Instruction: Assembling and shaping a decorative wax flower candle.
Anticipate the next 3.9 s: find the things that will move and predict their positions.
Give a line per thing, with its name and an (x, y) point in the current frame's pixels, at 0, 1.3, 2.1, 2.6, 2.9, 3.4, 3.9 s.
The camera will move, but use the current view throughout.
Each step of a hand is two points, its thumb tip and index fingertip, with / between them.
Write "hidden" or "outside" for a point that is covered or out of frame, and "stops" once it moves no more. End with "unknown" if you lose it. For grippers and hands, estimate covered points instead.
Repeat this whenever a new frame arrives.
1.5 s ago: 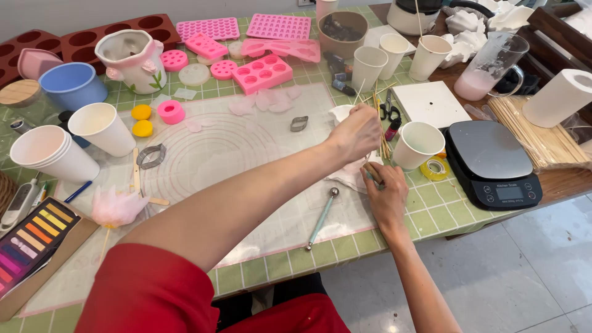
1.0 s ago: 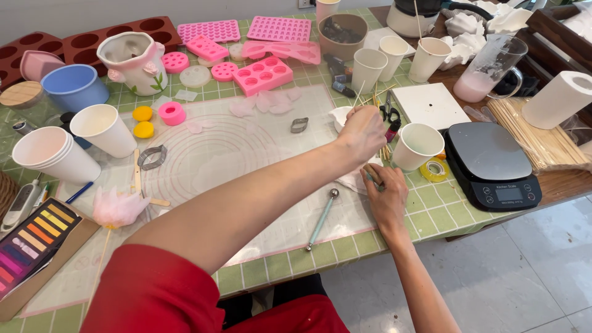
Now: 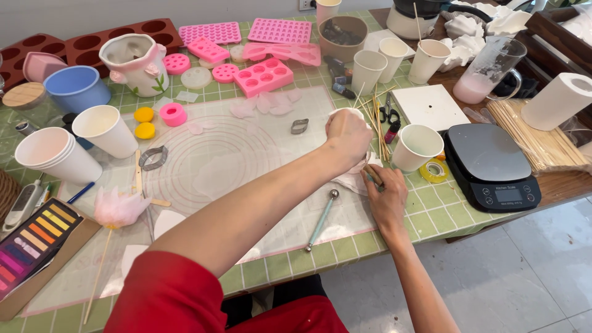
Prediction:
metal spoon: (366, 159) (357, 148) (340, 147) (342, 139) (348, 153) stops
small glass cup with wooden handle: (366, 167) (357, 161) stops
left hand: (349, 146)/(348, 145) (361, 114)/(356, 118) (336, 114)/(334, 127) (344, 124)/(341, 126) (349, 148)/(350, 145) (330, 168)/(341, 165) (326, 170)/(338, 172)

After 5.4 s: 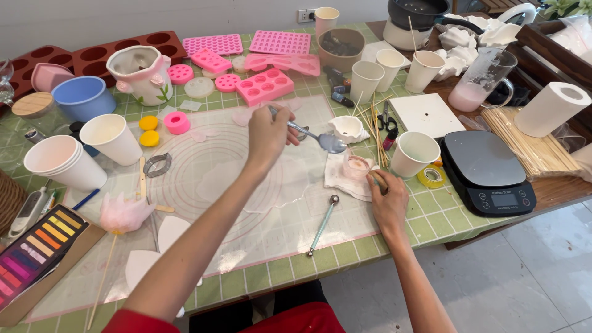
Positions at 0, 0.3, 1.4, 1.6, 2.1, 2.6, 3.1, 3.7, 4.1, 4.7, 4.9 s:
metal spoon: (310, 134) (328, 166) (362, 203) (354, 216) stops
pink wax flower on a skewer: (124, 214) (124, 214) (124, 214) (124, 214) (124, 214) (124, 214) (85, 186) (247, 161) (317, 142) (333, 158) (339, 158)
left hand: (285, 110)/(290, 118) (328, 181)/(330, 178) (418, 255)/(403, 230) (384, 236)/(379, 218) (161, 220)/(158, 219) (114, 256)/(96, 254) (106, 239)/(106, 235) (248, 216)/(254, 211) (309, 191)/(314, 187) (317, 158)/(321, 147) (319, 156)/(322, 145)
right hand: (368, 178)/(377, 171) (375, 175)/(383, 170) (390, 179)/(392, 167) (391, 176)/(391, 165) (275, 206)/(276, 203) (223, 225)/(235, 217) (229, 215)/(240, 210) (313, 230)/(312, 212) (383, 218)/(389, 212) (394, 201)/(392, 191) (379, 192)/(385, 169)

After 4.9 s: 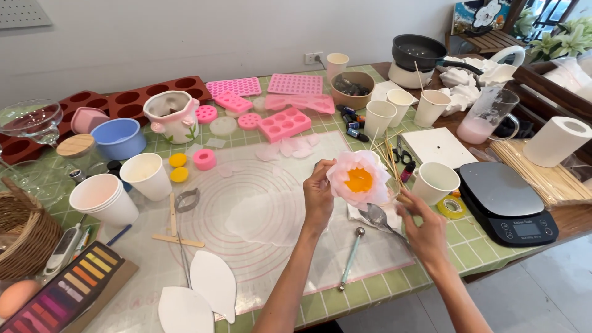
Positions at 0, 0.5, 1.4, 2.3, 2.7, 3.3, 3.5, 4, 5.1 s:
pink wax flower on a skewer: (359, 179) (351, 173) (336, 188) (323, 190) (325, 193) (337, 187) (338, 185) (343, 169) (332, 160)
left hand: (343, 178)/(345, 167) (332, 173)/(337, 165) (333, 210)/(323, 148) (327, 226)/(320, 149) (330, 231)/(323, 157) (320, 210)/(312, 149) (317, 209)/(313, 148) (307, 190)/(303, 154) (329, 182)/(333, 171)
right hand: (399, 210)/(402, 188) (326, 189)/(354, 138) (334, 182)/(332, 164) (309, 216)/(318, 166) (307, 220)/(317, 168) (312, 201)/(340, 159) (316, 199)/(340, 159) (316, 188)/(326, 162) (326, 190)/(329, 154)

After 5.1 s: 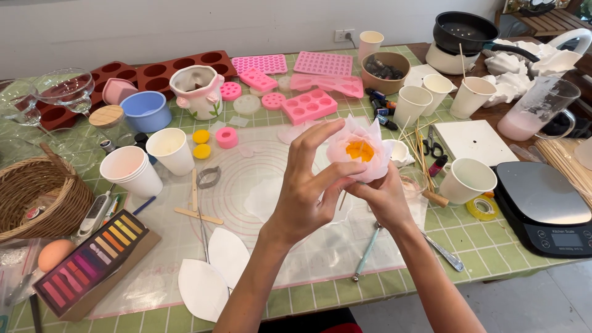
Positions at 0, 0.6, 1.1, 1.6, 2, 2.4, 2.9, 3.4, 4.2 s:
pink wax flower on a skewer: (359, 152) (364, 148) (362, 172) (370, 189) (382, 162) (377, 163) (375, 166) (380, 165) (384, 171)
left hand: (353, 179)/(361, 169) (344, 179)/(338, 147) (366, 207)/(338, 133) (351, 219)/(364, 153) (347, 195)/(328, 136) (363, 198)/(365, 184) (360, 200)/(363, 192) (361, 206)/(363, 198) (351, 183)/(340, 180)
right hand: (348, 185)/(356, 145) (348, 183)/(356, 147) (338, 185)/(386, 143) (354, 219)/(388, 137) (346, 184)/(391, 135) (348, 192)/(378, 139) (349, 194)/(369, 150) (352, 189)/(374, 146) (347, 177)/(403, 144)

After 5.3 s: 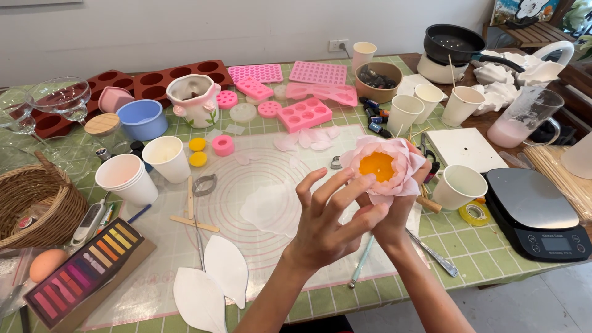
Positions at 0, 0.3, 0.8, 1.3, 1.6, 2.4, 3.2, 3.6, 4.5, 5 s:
pink wax flower on a skewer: (380, 168) (391, 143) (353, 137) (351, 183) (355, 184) (354, 171) (312, 122) (275, 115) (349, 128) (335, 139)
pale pink wax petal: hidden hidden hidden hidden hidden hidden hidden hidden (286, 144) (276, 105)
left hand: (363, 208)/(383, 206) (349, 186)/(337, 141) (345, 176)/(334, 119) (338, 214)/(348, 155) (339, 214)/(352, 155) (330, 191)/(342, 156) (292, 138)/(298, 135) (260, 132)/(262, 130) (278, 150)/(286, 138) (274, 105)/(275, 96)
right hand: (351, 179)/(402, 149) (348, 159)/(413, 126) (337, 176)/(365, 134) (337, 221)/(355, 127) (338, 222)/(346, 143) (328, 201)/(348, 137) (304, 162)/(320, 129) (296, 160)/(297, 147) (325, 140)/(347, 122) (311, 153)/(327, 133)

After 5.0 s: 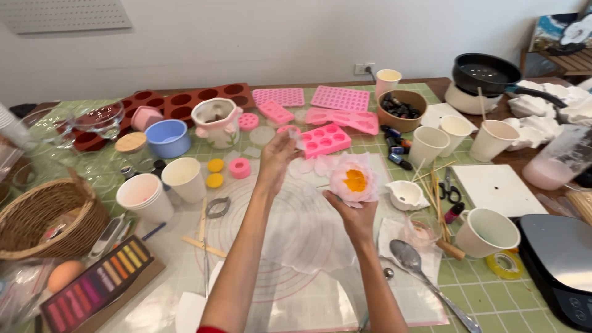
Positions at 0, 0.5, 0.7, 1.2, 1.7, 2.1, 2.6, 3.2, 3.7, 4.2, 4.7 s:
pink wax flower on a skewer: (354, 180) (350, 191) (351, 189) (348, 182) (348, 185) (349, 184) (351, 187) (353, 188) (349, 189) (353, 187) (371, 183)
pale pink wax petal: (296, 139) (326, 166) (326, 166) (329, 157) (333, 158) (335, 158) (337, 160) (340, 160) (341, 162) (343, 159) hidden
left hand: (294, 140)/(296, 129) (320, 174)/(328, 154) (319, 172)/(325, 154) (319, 162)/(326, 149) (321, 161)/(330, 151) (323, 158)/(333, 153) (321, 156)/(333, 155) (315, 154)/(325, 150) (331, 156)/(336, 150) (333, 154)/(340, 148) (306, 178)/(303, 178)
right hand: (327, 194)/(346, 174) (320, 207)/(338, 177) (319, 206)/(345, 179) (324, 204)/(362, 162) (321, 206)/(338, 178) (321, 204)/(340, 177) (318, 204)/(346, 170) (321, 203)/(355, 166) (319, 204)/(341, 178) (323, 203)/(345, 177) (340, 197)/(355, 183)

